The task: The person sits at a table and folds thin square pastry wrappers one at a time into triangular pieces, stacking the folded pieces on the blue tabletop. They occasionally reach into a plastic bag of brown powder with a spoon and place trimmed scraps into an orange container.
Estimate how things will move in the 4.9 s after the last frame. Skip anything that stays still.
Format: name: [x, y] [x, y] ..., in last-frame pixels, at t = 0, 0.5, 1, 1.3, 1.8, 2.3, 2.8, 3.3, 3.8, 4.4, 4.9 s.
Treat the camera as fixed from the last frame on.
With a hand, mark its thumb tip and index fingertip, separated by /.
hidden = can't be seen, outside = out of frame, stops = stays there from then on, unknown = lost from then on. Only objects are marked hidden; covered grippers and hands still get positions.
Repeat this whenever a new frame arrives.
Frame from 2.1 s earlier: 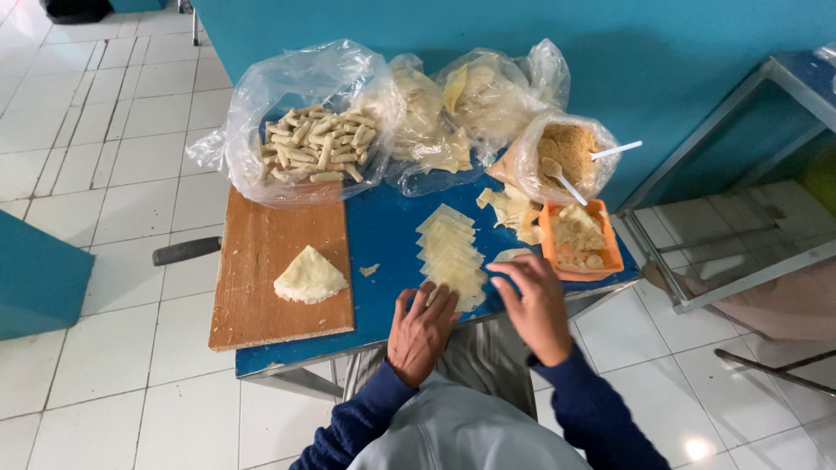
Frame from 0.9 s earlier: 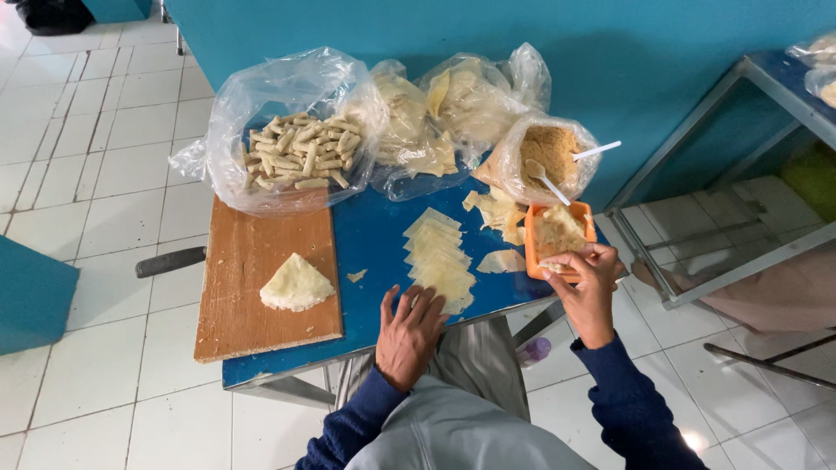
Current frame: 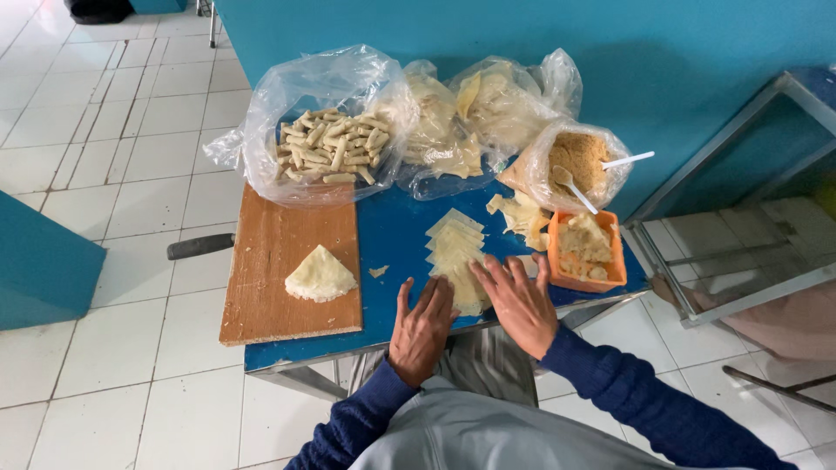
left hand: [454, 313]/[449, 284] [460, 304]/[450, 289] [462, 306]/[449, 289] [462, 305]/[447, 289] [460, 305]/[445, 288] [459, 304]/[445, 288] [453, 300]/[446, 287] [452, 290]/[446, 265] [451, 283]/[445, 265] [452, 281]/[444, 264] [449, 269]/[442, 241]
right hand: [502, 291]/[478, 264] [496, 287]/[458, 258] [511, 271]/[494, 243] [583, 301]/[588, 266] [567, 295]/[575, 277] [567, 296]/[576, 262] [517, 288]/[502, 262] [490, 266]/[475, 250] [497, 267]/[453, 246] [491, 250]/[459, 224] [471, 240]/[444, 217]

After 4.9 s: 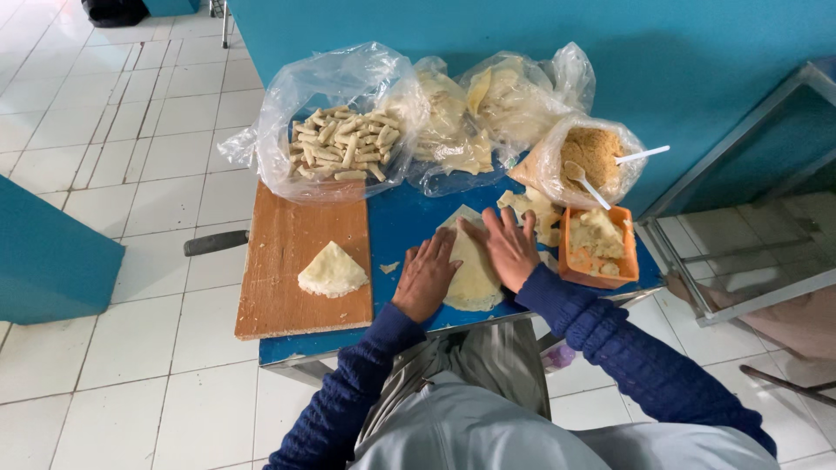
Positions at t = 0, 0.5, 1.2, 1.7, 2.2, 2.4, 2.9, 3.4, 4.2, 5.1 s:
white plastic spoon: [589, 188] [589, 188] [589, 188] [589, 188] [589, 188] [589, 188] [589, 188] [582, 188] [541, 237] [496, 295]
left hand: [459, 265]/[453, 238] [460, 262]/[453, 237] [460, 262]/[453, 241] [441, 299]/[446, 276] [452, 324]/[459, 297] [452, 325]/[459, 296] [455, 317]/[453, 296] [446, 302]/[442, 295] [450, 300]/[447, 299] [459, 297]/[453, 281]
right hand: [482, 237]/[454, 214] [489, 244]/[450, 218] [501, 212]/[464, 185] [581, 283]/[591, 235] [604, 284]/[599, 257] [611, 284]/[598, 267] [601, 217]/[615, 197] [593, 193]/[594, 188] [572, 255]/[566, 244] [535, 308]/[526, 296]

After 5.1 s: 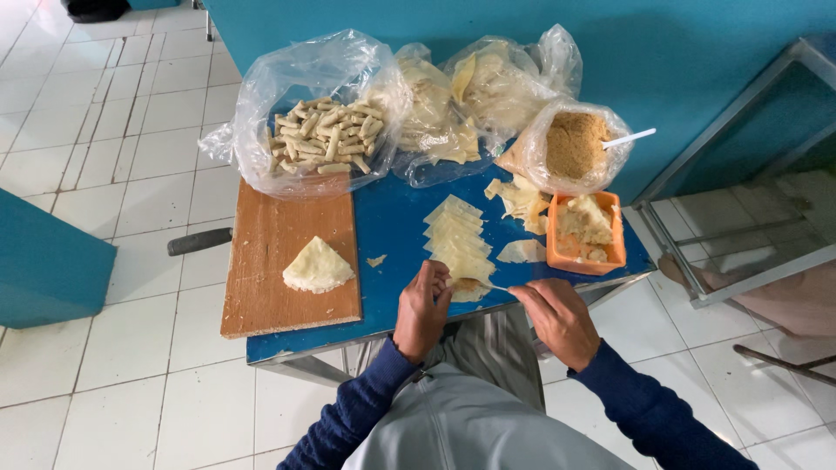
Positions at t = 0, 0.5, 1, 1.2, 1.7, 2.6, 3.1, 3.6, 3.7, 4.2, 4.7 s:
white plastic spoon: [486, 285] [572, 170] [578, 181] stops
thin pastry wrapper: [464, 283] [465, 282] [466, 282] [470, 281] [473, 282] [462, 270] [461, 277] [461, 270] [462, 270] [459, 274] [467, 243]
left hand: [451, 287]/[444, 272] [458, 302]/[449, 275] [461, 305]/[456, 276] [464, 306]/[466, 273] [474, 306]/[475, 276] [455, 287]/[454, 283] [459, 288]/[458, 281] [458, 276]/[455, 271] [458, 274]/[455, 269] [441, 310]/[454, 281] [458, 308]/[458, 286]
right hand: [527, 296]/[517, 284] [579, 179]/[584, 162] [493, 292]/[498, 282] [493, 286]/[497, 279] [492, 285]/[495, 278] [475, 276]/[477, 271] [470, 285]/[470, 276] [469, 278]/[468, 272] [470, 280]/[469, 271] [485, 290]/[472, 267] [479, 261]/[450, 224]

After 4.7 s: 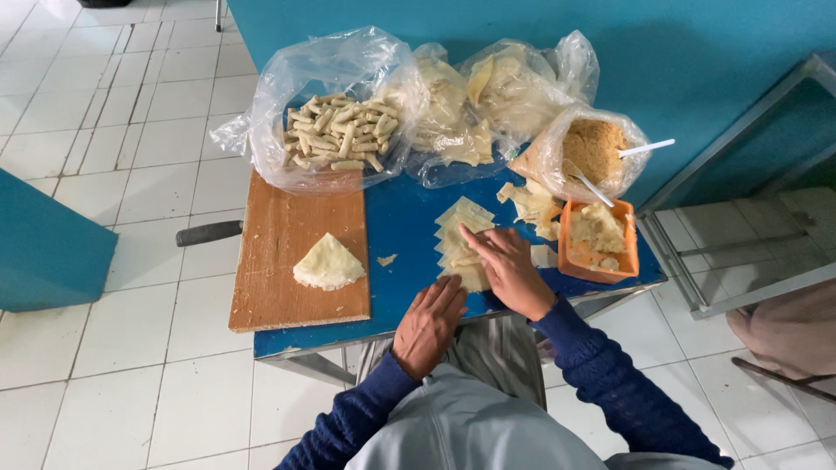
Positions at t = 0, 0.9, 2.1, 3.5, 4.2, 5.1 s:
white plastic spoon: [592, 188] [591, 187] [558, 220] [594, 170] [585, 180] [585, 180]
left hand: [464, 311]/[465, 289] [472, 317]/[477, 288] [449, 281]/[443, 273] [456, 290]/[456, 268] [453, 277]/[456, 269] [459, 272]/[459, 266]
right hand: [486, 264]/[459, 226] [601, 174]/[601, 166] [578, 234]/[571, 221] [610, 183]/[610, 174] [488, 292]/[493, 274] [475, 272]/[471, 264]

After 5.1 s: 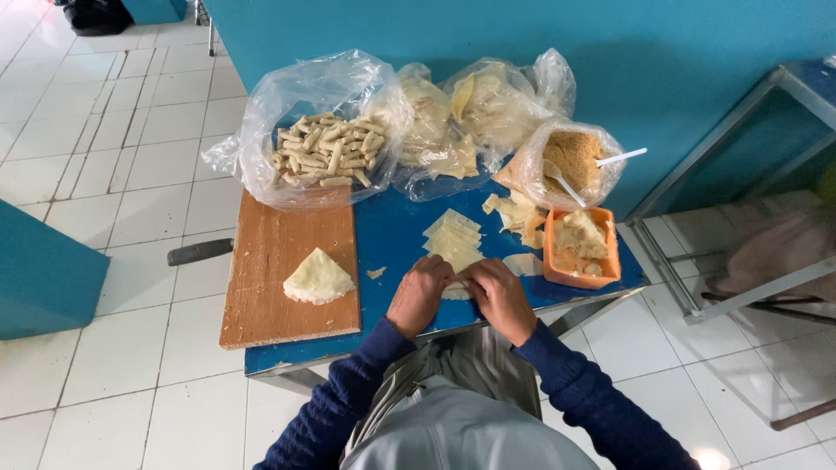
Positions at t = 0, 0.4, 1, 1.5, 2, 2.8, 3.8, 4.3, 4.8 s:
white plastic spoon: [567, 188] [567, 188] [567, 188] [567, 188] [567, 188] [565, 187] [572, 195] [569, 194] [479, 281]
thin pastry wrapper: [457, 275] [454, 275] [457, 276] [464, 251] [454, 229] hidden hidden hidden hidden
left hand: [450, 283]/[449, 277] [451, 282]/[448, 275] [449, 281]/[448, 274] [455, 311]/[454, 284] [461, 315]/[460, 286] [459, 316]/[462, 288] [443, 296]/[436, 281] [437, 287]/[428, 280] [434, 286]/[428, 285]
right hand: [465, 283]/[462, 275] [460, 285]/[462, 279] [468, 284]/[459, 272] [476, 265]/[454, 238] [447, 224]/[442, 195] [573, 193]/[581, 186] [591, 202]/[586, 195] [590, 211]/[586, 202] [505, 289]/[498, 280]

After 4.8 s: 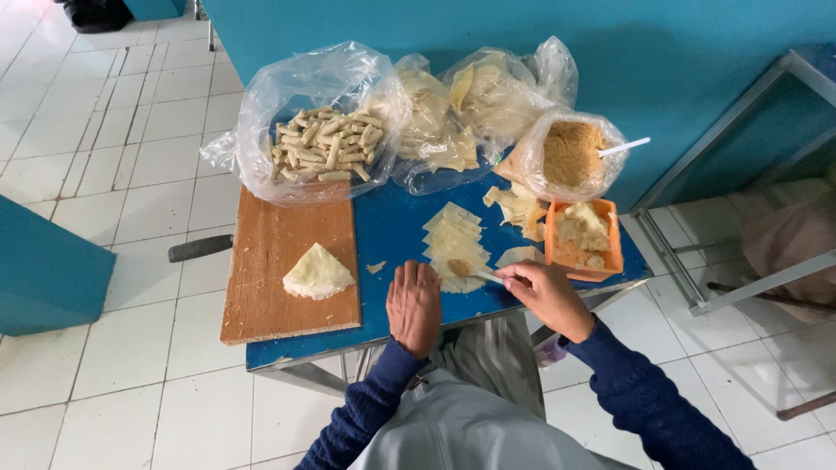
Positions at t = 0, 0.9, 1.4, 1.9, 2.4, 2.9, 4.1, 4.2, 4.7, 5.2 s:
white plastic spoon: [481, 274] [513, 246] [572, 171] stops
thin pastry wrapper: [460, 272] [463, 272] [463, 266] [464, 268] [457, 255] [455, 266] [462, 245] [458, 241] [446, 240] [433, 175]
left hand: [436, 280]/[430, 278] [455, 289]/[446, 269] [452, 284]/[451, 267] [450, 282]/[452, 270] [448, 269]/[451, 265] [453, 277]/[452, 268] [451, 296]/[453, 271] [453, 297]/[454, 271] [460, 297]/[457, 272] [468, 298]/[470, 269]
right hand: [507, 282]/[500, 273] [549, 256]/[539, 246] [535, 237]/[524, 224] [475, 286]/[475, 267] [467, 263]/[467, 258] [462, 274]/[463, 265] [474, 259]/[452, 233] [476, 252]/[448, 223] [459, 249]/[440, 221] [434, 165]/[428, 136]

